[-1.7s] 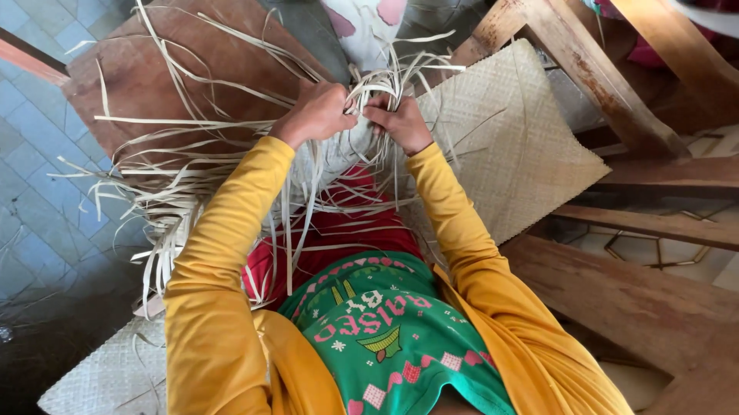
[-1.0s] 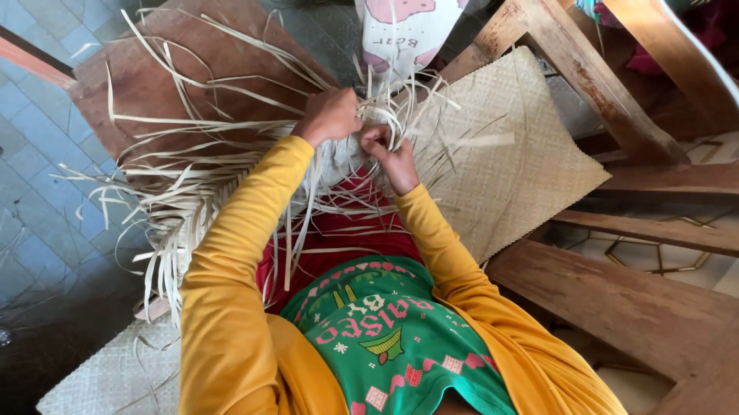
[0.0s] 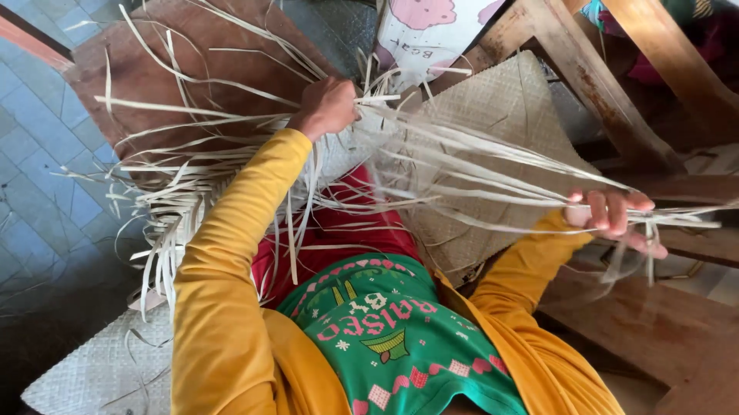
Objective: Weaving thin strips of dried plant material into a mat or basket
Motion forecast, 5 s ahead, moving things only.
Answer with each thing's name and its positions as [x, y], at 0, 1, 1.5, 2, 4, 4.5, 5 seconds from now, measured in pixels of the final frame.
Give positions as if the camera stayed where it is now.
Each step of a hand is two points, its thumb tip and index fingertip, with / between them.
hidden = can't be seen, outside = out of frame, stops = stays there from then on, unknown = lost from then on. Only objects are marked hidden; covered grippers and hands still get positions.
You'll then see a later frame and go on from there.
partly woven mat with loose strips: [291, 187] [301, 181] [280, 178] [280, 174] [292, 177] stops
long dried leaf strip: hidden hidden hidden hidden [293, 203] [313, 191] [484, 161]
left hand: [356, 116]/[345, 115] [379, 49]/[370, 53] unknown
right hand: [665, 254]/[653, 218] [361, 151]/[361, 128] [368, 156]/[369, 131] [399, 162]/[401, 141] [490, 152]/[489, 146] [581, 120]/[591, 86] [550, 106]/[547, 96]

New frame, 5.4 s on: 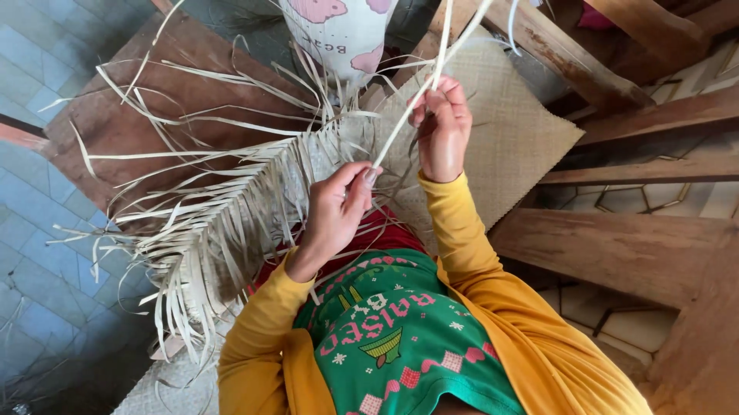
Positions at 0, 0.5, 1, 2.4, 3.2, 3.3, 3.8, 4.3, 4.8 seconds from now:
long dried leaf strip: [421, 95] [424, 90] [443, 106] [461, 124] [412, 137] [378, 126] [355, 160] [361, 167] [355, 161]
left hand: [371, 178]/[380, 170] [377, 175]/[387, 173] [391, 192]/[394, 205] [340, 218]/[339, 208] [294, 168]/[300, 167] [315, 156]/[315, 165] [347, 169]/[356, 156] [351, 171]/[357, 159] [347, 169]/[357, 147]
right hand: [431, 93]/[431, 90] [425, 101]/[416, 88] [466, 67]/[447, 81] [564, 41]/[574, 32] [519, 74]/[515, 87] [500, 94]/[503, 100] [359, 164]/[359, 152] [364, 170]/[367, 158] [362, 163]/[357, 160]

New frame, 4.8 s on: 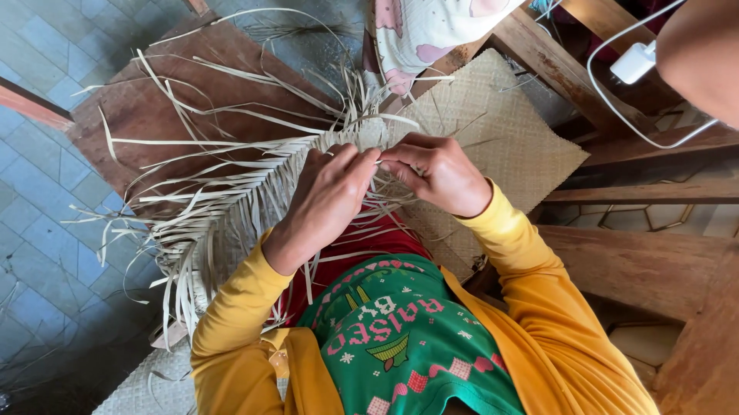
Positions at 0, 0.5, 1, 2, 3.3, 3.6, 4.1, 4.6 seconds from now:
long dried leaf strip: [379, 161] hidden hidden [406, 127] [448, 121] [557, 92] stops
left hand: [371, 169]/[382, 149] [369, 168]/[367, 177] [377, 184]/[371, 198] [410, 130]/[416, 110] [345, 103]/[343, 91] [221, 66]/[218, 61] [195, 158]/[197, 155] [175, 167]/[180, 163]
right hand: [384, 165]/[380, 162] [381, 167]/[378, 164] [389, 184]/[386, 185] [414, 134]/[418, 126] [502, 208]/[508, 208] [497, 228]/[494, 224] [473, 233]/[469, 235] [470, 240]/[467, 241]

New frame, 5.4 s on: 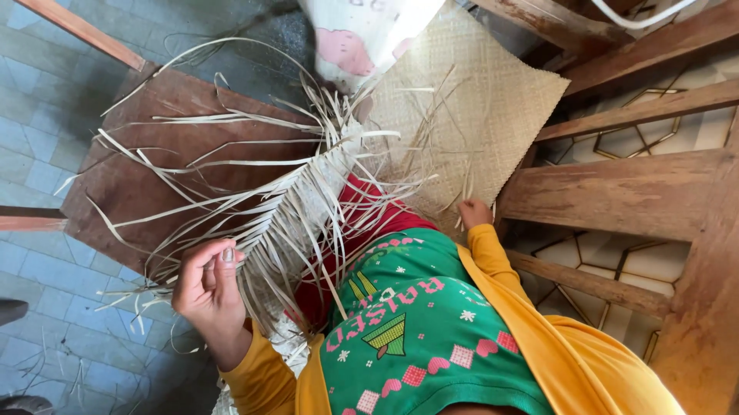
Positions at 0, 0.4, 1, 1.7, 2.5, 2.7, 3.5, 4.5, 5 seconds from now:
left hand: [225, 254]/[226, 245] [228, 256]/[229, 248] [238, 264]/[239, 256] [271, 275]/[271, 264] [240, 199]/[247, 192] [235, 159]/[236, 149] [310, 143]/[306, 147] [333, 132]/[330, 128] [303, 72]/[286, 54]
right hand: [464, 205]/[463, 204] [472, 200]/[468, 195] [467, 140]/[460, 131] [487, 150]/[489, 147] [380, 94]/[381, 84] [390, 104]/[397, 101] [372, 155]/[363, 141] [364, 143]/[358, 138] [353, 155]/[345, 148]

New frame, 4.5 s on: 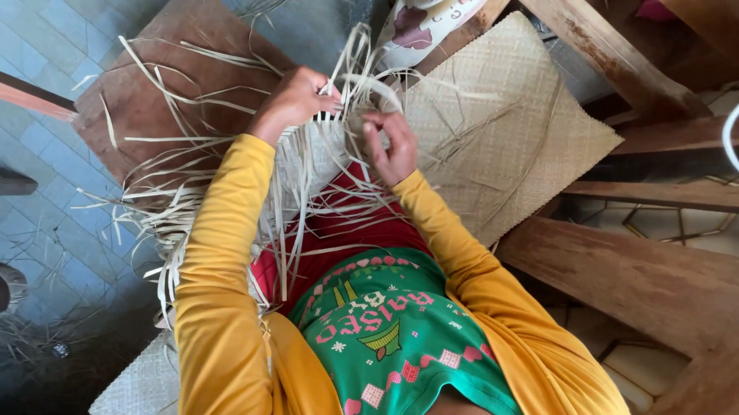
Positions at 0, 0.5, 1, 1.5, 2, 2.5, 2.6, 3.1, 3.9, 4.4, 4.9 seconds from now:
partly woven mat with loose strips: [289, 184] [281, 184] [268, 192] [282, 193] [288, 192] [284, 201] [285, 201] [276, 195] [268, 189] [269, 187] [302, 196]
left hand: [340, 108]/[340, 103] [325, 33]/[316, 12] [302, 119]/[304, 112] [337, 116]/[324, 113] [351, 96]/[342, 92] [346, 115]/[342, 114] [341, 120]/[340, 115] [314, 83]/[313, 84] [288, 114]/[293, 104] [181, 128]/[163, 108] [352, 123]/[343, 122]
right hand: [365, 127]/[362, 121] [354, 138]/[348, 128] [347, 127]/[341, 118] [348, 119]/[342, 112] [348, 100]/[345, 99] [338, 101]/[338, 102] [334, 101]/[333, 101] [333, 84]/[335, 87] [330, 91]/[334, 88] [347, 119]/[344, 108] [348, 119]/[348, 118]

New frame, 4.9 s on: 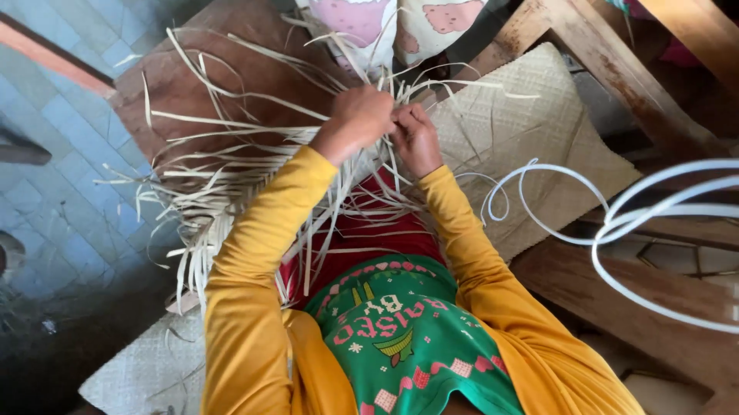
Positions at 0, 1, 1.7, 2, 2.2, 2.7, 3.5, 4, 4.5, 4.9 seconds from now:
partly woven mat with loose strips: [327, 194] [282, 192] [290, 187] [290, 190] [292, 193] [296, 208] [296, 214] [303, 213] [325, 212] [316, 193]
left hand: [390, 127]/[381, 126] [176, 100]/[180, 115] [142, 243]/[147, 243] [177, 262]/[180, 270] [178, 270]/[185, 281] [182, 284]/[184, 281] [186, 291]/[180, 290] [112, 284]/[84, 286] [390, 151]/[372, 132] [387, 106]/[360, 114]
right hand: [387, 123]/[386, 122] [383, 119]/[382, 120] [438, 115]/[437, 114] [429, 129]/[422, 127] [430, 106]/[400, 101] [431, 108]/[406, 100] [431, 108]/[413, 106] [445, 129]/[438, 129] [392, 116]/[407, 97] [401, 108]/[402, 72]

